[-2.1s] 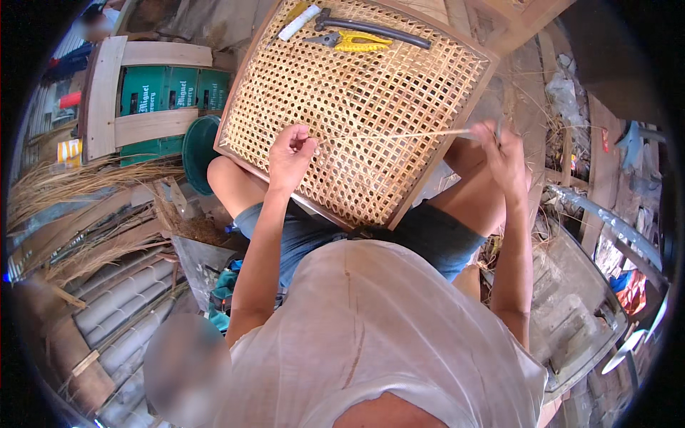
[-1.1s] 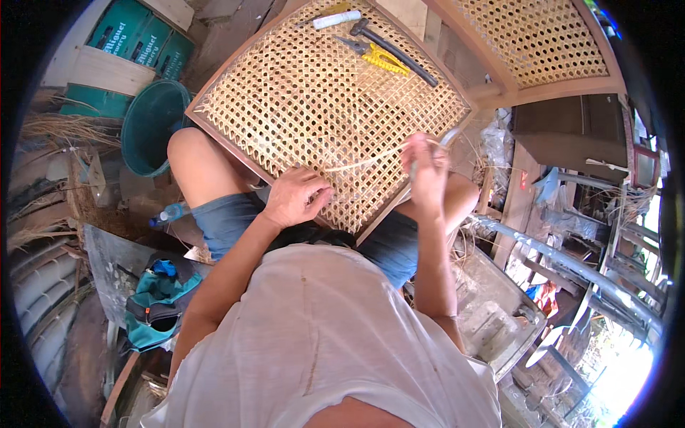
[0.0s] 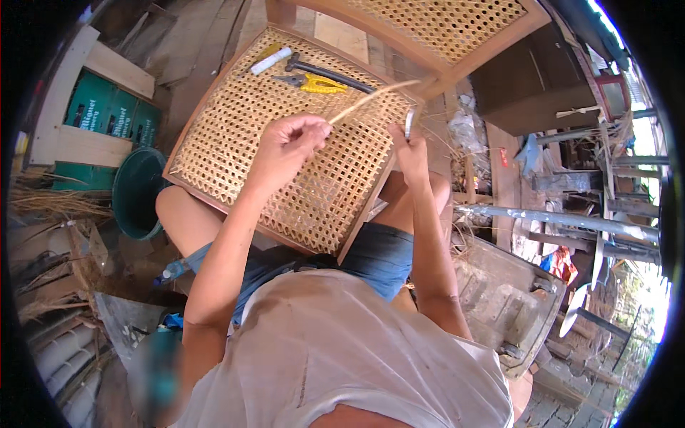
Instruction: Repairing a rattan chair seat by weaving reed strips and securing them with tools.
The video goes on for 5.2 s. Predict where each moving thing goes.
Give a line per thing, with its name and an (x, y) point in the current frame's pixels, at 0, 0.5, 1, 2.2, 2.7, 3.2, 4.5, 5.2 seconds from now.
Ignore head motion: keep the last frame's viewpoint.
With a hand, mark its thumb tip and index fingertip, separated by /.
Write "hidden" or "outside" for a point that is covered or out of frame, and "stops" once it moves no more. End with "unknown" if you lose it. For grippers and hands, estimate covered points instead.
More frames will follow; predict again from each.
thin rattan strip: (348, 110) (200, 161) (197, 176) (263, 239) (214, 260) (215, 260) (216, 239) (210, 287)
small steel knife: (409, 124) (356, 154) hidden (350, 139) (343, 242) (317, 244) hidden (313, 231)
yellow-handled shears: (312, 82) (301, 86) (326, 140) (317, 136) stops
left hand: (322, 129)/(326, 129) (190, 163)/(194, 153) (180, 176)/(185, 166) (280, 238)/(278, 237) (291, 233)/(281, 232) (294, 234)/(286, 233) (292, 235)/(290, 232) (299, 239)/(297, 237)
right hand: (392, 126)/(390, 131) (315, 99)/(307, 79) (321, 159)/(321, 143) (351, 161)/(356, 142) (352, 245)/(347, 232) (328, 252)/(329, 250) (326, 255)/(327, 255) (319, 244)/(327, 237)

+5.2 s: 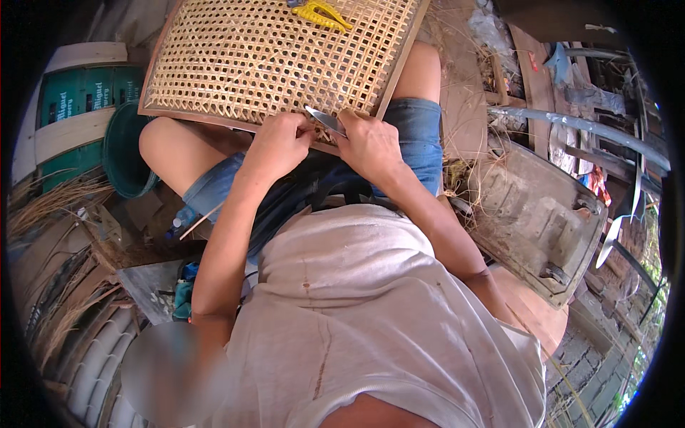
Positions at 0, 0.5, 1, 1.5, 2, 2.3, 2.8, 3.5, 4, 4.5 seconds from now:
thin rattan strip: (205, 217) (249, 149) (241, 152) (240, 153) (242, 149) (247, 154) (354, 120) (300, 142) (252, 166) (253, 167)
small steel knife: (326, 121) (377, 92) (347, 130) (345, 128) (345, 127) (362, 125) (397, 93) (333, 117) (402, 90) (407, 91)
left hand: (310, 133)/(308, 133) (346, 112)/(348, 110) (308, 122)/(307, 125) (305, 124)/(304, 126) (321, 127)/(319, 125) (321, 131)/(322, 125) (319, 136)/(319, 131) (292, 136)/(292, 131) (356, 117)/(359, 119) (355, 118)/(355, 119)
right hand: (336, 136)/(347, 127) (382, 109)/(392, 106) (362, 141)/(365, 135) (356, 132)/(359, 125) (356, 131)/(359, 125) (368, 137)/(373, 128) (396, 113)/(402, 113) (338, 120)/(344, 110) (381, 103)/(378, 103) (418, 103)/(414, 90)

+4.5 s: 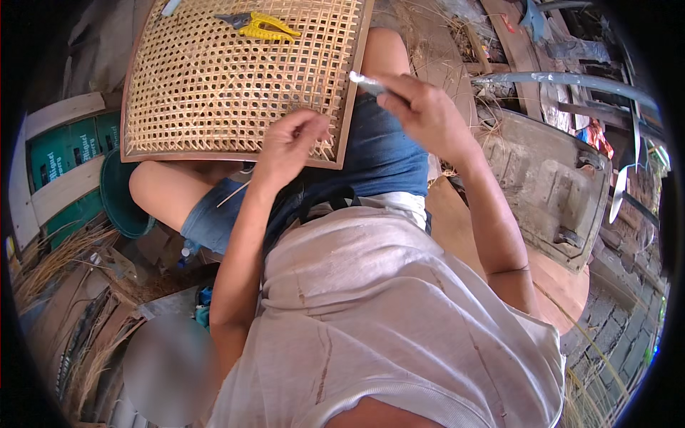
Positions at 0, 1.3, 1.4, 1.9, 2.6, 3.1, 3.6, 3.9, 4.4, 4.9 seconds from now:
thin rattan strip: (236, 193) (230, 196) (229, 197) (241, 188) (239, 187) (238, 190) (233, 195) (244, 188) (247, 183) (294, 153)
small steel knife: (369, 85) (326, 125) (339, 129) (329, 108) (336, 120) (342, 120) (339, 119) (348, 103) (348, 96) (350, 110)
left hand: (325, 123)/(326, 123) (310, 130)/(304, 128) (302, 131)/(297, 128) (306, 137)/(305, 134) (313, 121)/(312, 125) (311, 122)/(310, 125) (322, 120)/(316, 120) (323, 122)/(320, 121) (319, 128)/(318, 123) (295, 160)/(289, 161)
right hand: (383, 95)/(377, 82) (337, 130)/(342, 120) (345, 128)/(352, 117) (362, 119)/(363, 109) (361, 125)/(360, 117) (354, 123)/(357, 118) (352, 121)/(354, 116) (363, 121)/(365, 111) (373, 116)/(369, 103) (344, 125)/(343, 114)

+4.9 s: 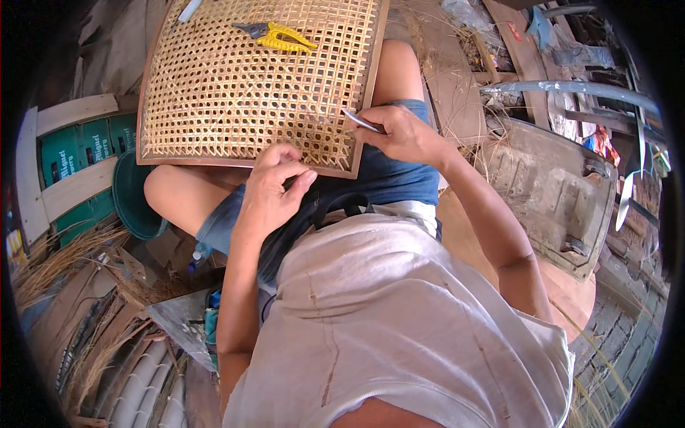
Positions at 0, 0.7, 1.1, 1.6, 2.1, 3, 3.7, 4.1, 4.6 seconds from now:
thin rattan strip: (310, 163) (309, 140) (306, 141) (305, 157) (293, 174) (289, 209) (292, 203) (309, 207) (290, 196)
small steel knife: (364, 122) (338, 116) (336, 120) (308, 94) (310, 93) (372, 129) (345, 130) (355, 124) (370, 141)
left hand: (311, 170)/(305, 170) (305, 153)/(296, 173) (299, 157)/(295, 176) (303, 166)/(288, 184) (282, 186)/(281, 202) (293, 174)/(287, 164) (341, 137)/(341, 131) (347, 135)/(347, 130) (340, 135)/(338, 132)
right hand: (358, 137)/(357, 126) (342, 128)/(341, 113) (343, 130)/(344, 120) (325, 90)/(324, 83) (325, 93)/(324, 84) (377, 140)/(382, 136) (352, 138)/(362, 146) (352, 134)/(357, 149) (365, 162)/(356, 129)

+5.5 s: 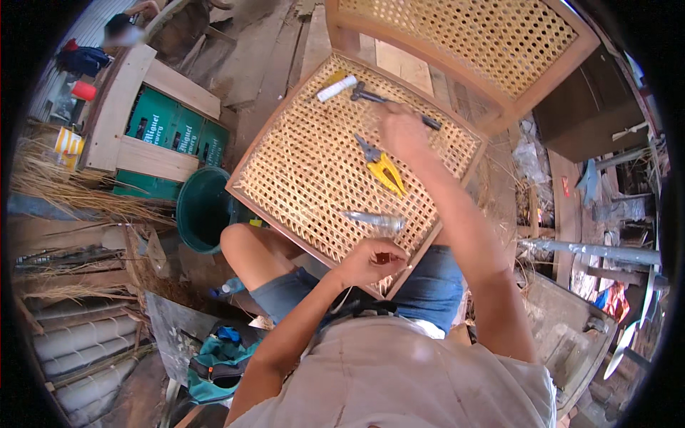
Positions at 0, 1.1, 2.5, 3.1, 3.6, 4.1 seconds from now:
thin rattan strip: (345, 296) hidden (345, 316) hidden hidden hidden
dark metal hammer: (394, 106) (454, 226) (440, 288) (440, 285) (438, 182) (438, 179)
yellow-handled awl: (333, 79) (273, 77) hidden (405, 265) (407, 265) (387, 280)
left hand: (399, 260)/(401, 256) (303, 89)/(302, 82) (403, 269)/(412, 259) (393, 270)/(413, 256) (387, 265)/(390, 245) (385, 272)/(386, 263)
right hand: (385, 127)/(380, 113) (458, 256)/(457, 255) (448, 310)/(452, 286) (450, 309)/(448, 286) (449, 208)/(447, 185) (395, 275)/(395, 255)

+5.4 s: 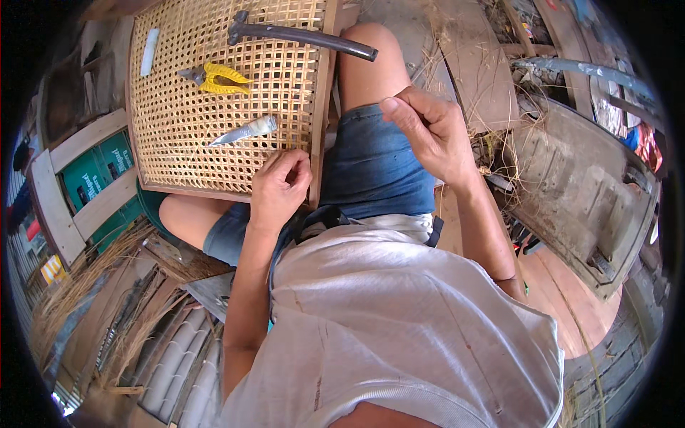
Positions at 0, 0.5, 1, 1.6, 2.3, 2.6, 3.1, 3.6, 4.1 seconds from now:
thin rattan strip: hidden (245, 262) (243, 266) (252, 202) (242, 226) (268, 234) (246, 215) (238, 216) (247, 210)
yellow-handled shears: (215, 78) (215, 78) (215, 78) (215, 78) (215, 78) (215, 78) (207, 70) (297, 206) (293, 209)
left hand: (303, 162)/(303, 157) (295, 163)/(288, 167) (262, 214)/(262, 214) (267, 205)/(270, 211) (196, 212)/(210, 216) (267, 198)/(263, 203) (252, 197)/(255, 202) (234, 216)/(239, 219) (251, 206)/(253, 200)
right hand: (384, 103)/(391, 118) (355, 90)/(346, 121) (300, 145)/(298, 138) (321, 146)/(324, 136) (213, 118)/(215, 108) (213, 132)/(204, 118) (213, 70)/(206, 54) (288, 208)/(307, 202) (287, 222)/(296, 213)

